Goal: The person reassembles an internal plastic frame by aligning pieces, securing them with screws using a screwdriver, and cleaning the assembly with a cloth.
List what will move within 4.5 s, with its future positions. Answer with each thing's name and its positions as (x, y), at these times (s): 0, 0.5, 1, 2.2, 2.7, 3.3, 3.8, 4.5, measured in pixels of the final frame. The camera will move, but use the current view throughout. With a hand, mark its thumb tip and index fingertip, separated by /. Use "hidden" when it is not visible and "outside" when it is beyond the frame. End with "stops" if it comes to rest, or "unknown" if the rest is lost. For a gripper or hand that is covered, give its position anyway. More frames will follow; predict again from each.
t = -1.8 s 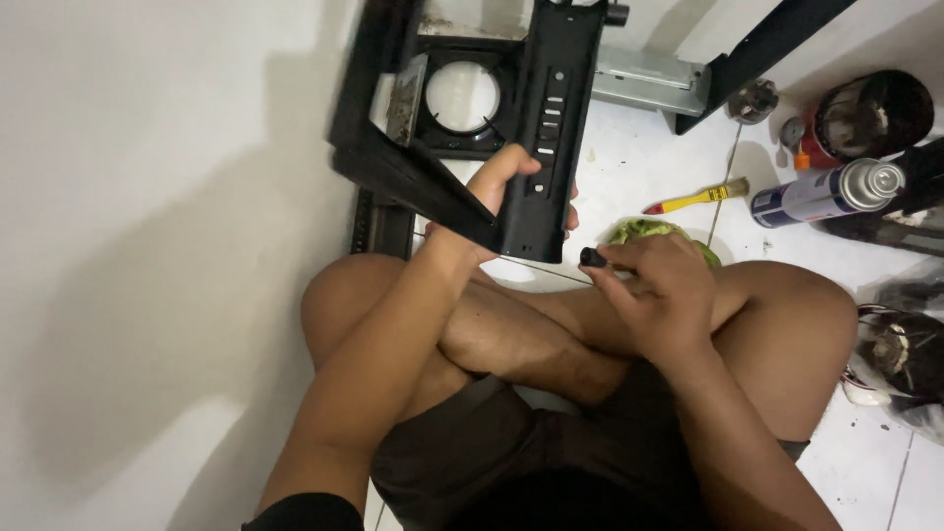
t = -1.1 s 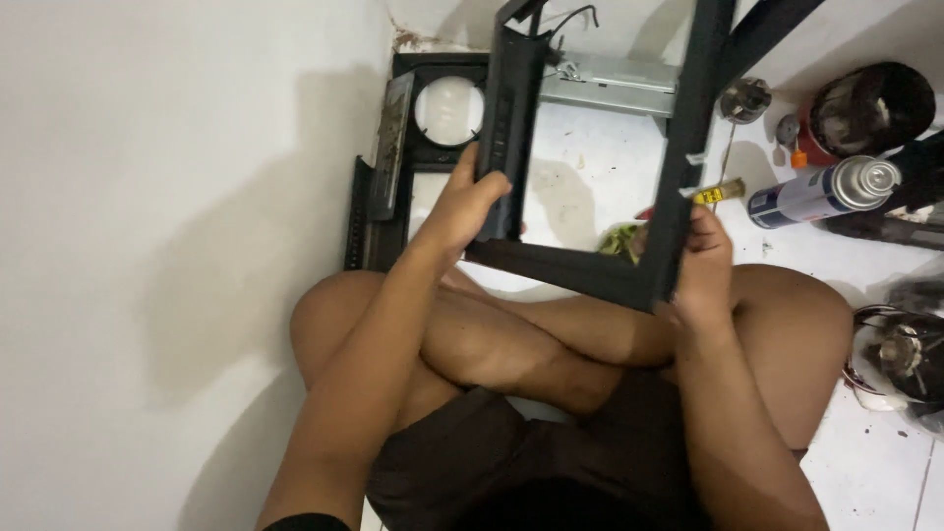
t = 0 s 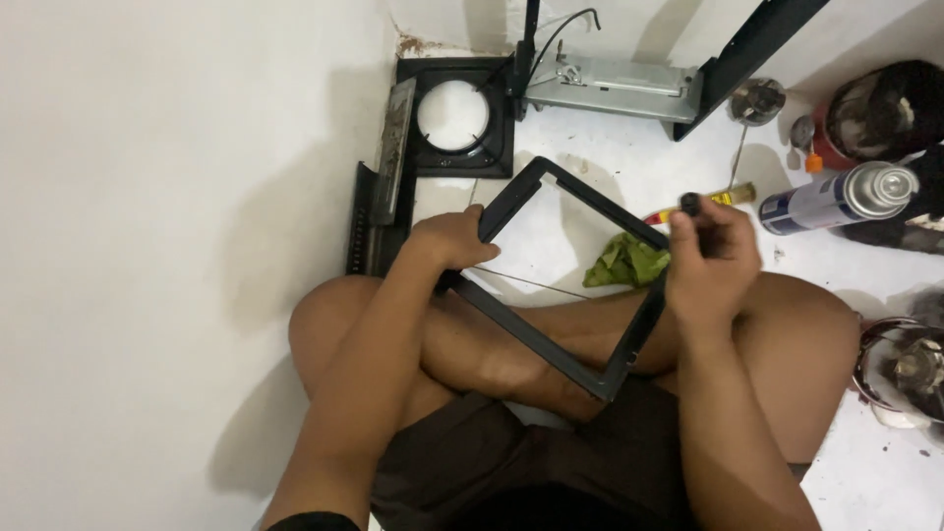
black stove frame with vented panel: (499, 214) (526, 185) stops
black-handled screwdriver: (708, 236) (600, 256) (595, 259) (620, 250) (620, 245) (627, 234) (637, 223) (640, 220)
small black rubber foot: (689, 204) (578, 238) (571, 239) (558, 206) (546, 193) hidden hidden hidden
left hand: (493, 253)/(475, 211) (566, 241)/(583, 203) (573, 257)/(582, 232) (547, 219)/(557, 198) (532, 192)/(544, 181) (468, 166)/(480, 164) (438, 180)/(446, 158) (441, 192)/(450, 166)
right hand: (676, 215)/(704, 204) (570, 257)/(580, 237) (565, 255)/(576, 236) (597, 239)/(593, 223) (601, 239)/(596, 225) (612, 234)/(607, 222) (624, 224)/(619, 214) (629, 223)/(622, 213)

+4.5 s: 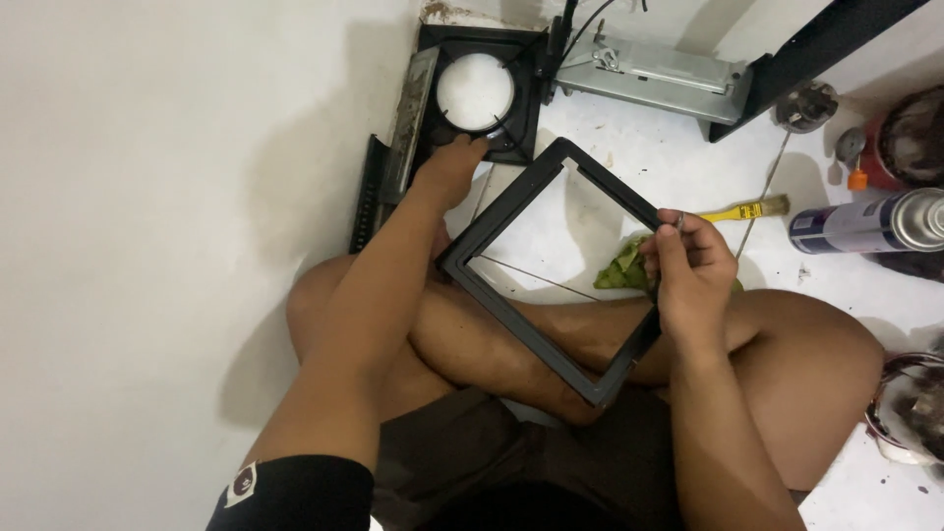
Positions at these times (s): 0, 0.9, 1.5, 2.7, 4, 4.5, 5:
black stove frame with vented panel: (504, 207) (524, 176) (556, 253) (544, 252) (528, 252) (524, 255) (537, 263)
black-handled screwdriver: (680, 226) (759, 266) (665, 272) (659, 231) (647, 247) (637, 230) (636, 227)
small black rubber foot: hidden hidden (653, 169) (633, 206) (609, 208) (603, 203) (619, 223)
left hand: (466, 174)/(478, 148) (518, 203)/(511, 164) (570, 235)/(583, 213) (569, 247)/(565, 211) (550, 247)/(549, 210) (550, 241)/(545, 211) (559, 249)/(556, 214)
right hand: (667, 227)/(661, 216) (819, 214)/(828, 196) (671, 253)/(671, 204) (673, 241)/(663, 219) (648, 206)/(624, 224) (619, 231)/(629, 227) (629, 222)/(619, 230)

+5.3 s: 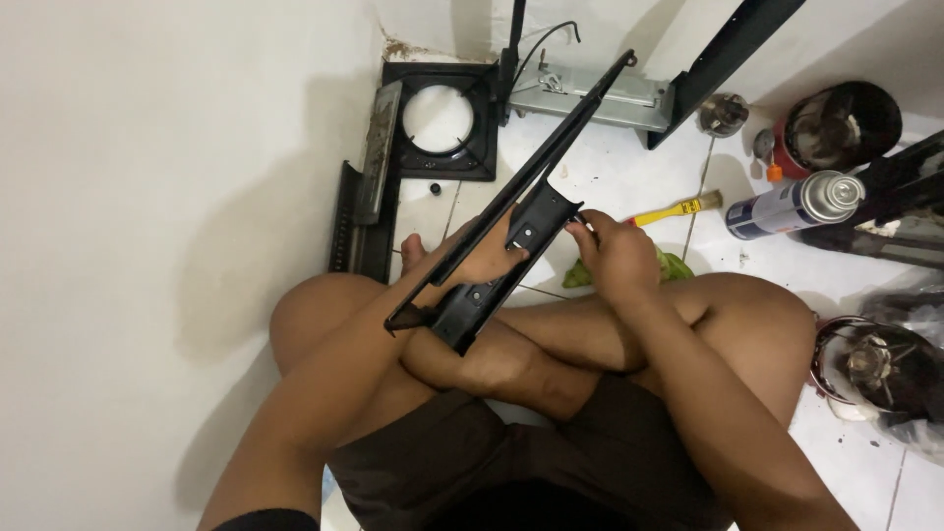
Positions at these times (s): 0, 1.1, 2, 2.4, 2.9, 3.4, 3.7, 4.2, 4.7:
black-handled screwdriver: (590, 229) (601, 226) (624, 248) (622, 253) (614, 234) (612, 231) (604, 239) (599, 228) (611, 232)
right hand: (571, 228)/(584, 220) (576, 224)/(582, 207) (605, 235)/(602, 193) (610, 220)/(584, 225) (598, 244)/(598, 206) (587, 236)/(597, 218) (606, 230)/(593, 253) (584, 228)/(594, 217) (585, 240)/(594, 220)

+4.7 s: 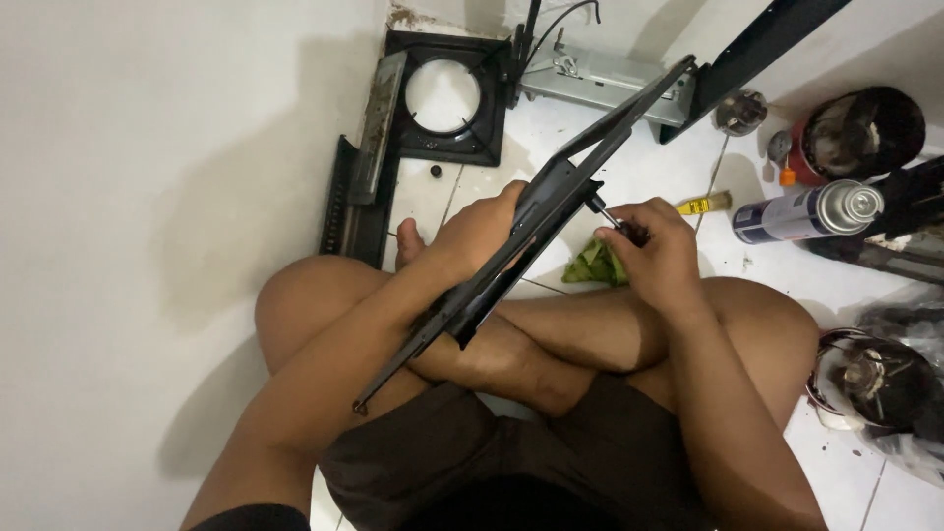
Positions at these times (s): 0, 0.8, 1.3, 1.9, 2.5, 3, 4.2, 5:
black stove frame with vented panel: (513, 251) (513, 255) (515, 260) (512, 251) (507, 251) (487, 259) (440, 215) (397, 200)
black-handled screwdriver: (627, 229) (619, 233) (614, 227) (608, 218) hidden hidden hidden (536, 177)
small black rubber foot: (596, 204) (590, 204) (591, 217) (587, 199) (585, 191) (574, 197) (579, 194) (511, 167)
left hand: (526, 237)/(519, 198) (525, 238)/(520, 205) (526, 254)/(524, 207) (524, 238)/(511, 217) (529, 233)/(521, 212) (493, 231)/(503, 173) (421, 186)/(430, 149) (371, 189)/(389, 128)
right hand: (598, 235)/(609, 215) (594, 240)/(604, 217) (600, 216)/(588, 236) (577, 208)/(597, 199) (588, 193)/(597, 190) (585, 195)/(585, 197) (573, 207)/(572, 189) (504, 184)/(511, 163)

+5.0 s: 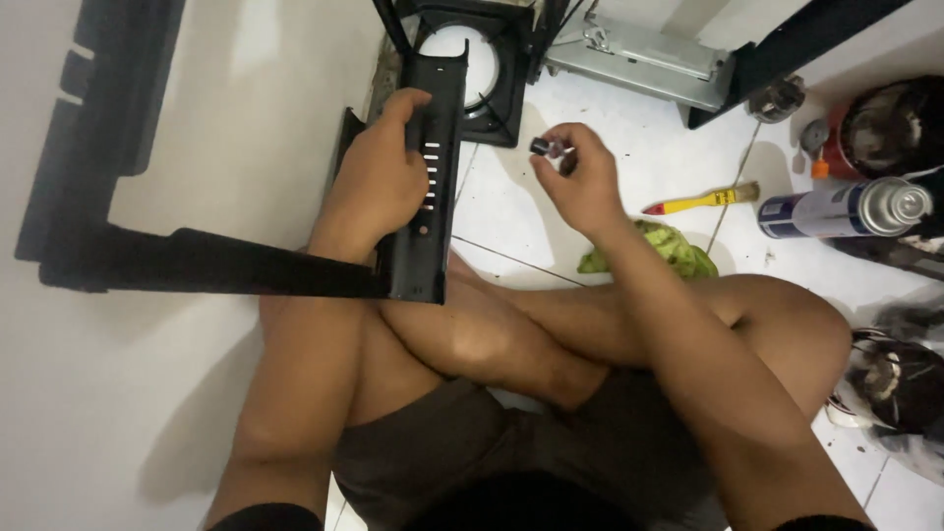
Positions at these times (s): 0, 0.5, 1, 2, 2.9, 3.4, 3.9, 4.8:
black stove frame with vented panel: (428, 177) (415, 175) (418, 171) (520, 170) (740, 352) (715, 331) (706, 271) (925, 253)
black-handled screwdriver: (565, 158) (501, 168) (482, 170) hidden (574, 254) stops
small black rubber foot: (540, 146) (474, 148) hidden hidden (541, 146) stops
green cloth: (664, 251) (664, 251) (664, 251) (664, 251) (858, 204) (800, 159) outside outside
left hand: (401, 164)/(423, 97) (390, 146)/(407, 93) (394, 147)/(413, 96) (500, 150)/(543, 88) (752, 315)/(848, 283) (755, 288)/(812, 264) (719, 250)/(772, 228) (653, 211)/(803, 155)
right hand: (538, 164)/(547, 142) (472, 174)/(478, 156) (466, 175)/(467, 157) (555, 195)/(560, 162) (935, 277)/outside outside outside outside

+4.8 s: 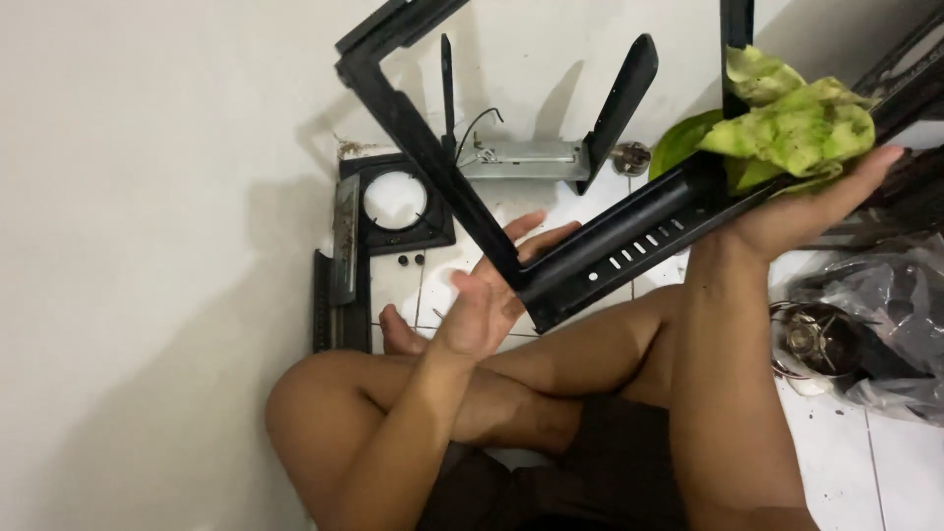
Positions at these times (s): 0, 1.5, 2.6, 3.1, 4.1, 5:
black stove frame with vented panel: (642, 243) (473, 186) (700, 213) (534, 276) (499, 320) (505, 308)
green cloth: (782, 125) (517, 297) (656, 153) (580, 227) (483, 280) (540, 226)
left hand: (442, 278)/(541, 213) (394, 236)/(426, 227) (534, 279)/(548, 306) (520, 314)/(519, 274) (459, 259)/(442, 233) (504, 262)/(462, 253)
right hand: (889, 164)/(849, 83) (560, 276)/(548, 280) (799, 182)/(704, 161) (596, 219)/(555, 205) (478, 292)/(471, 271) (547, 197)/(573, 204)

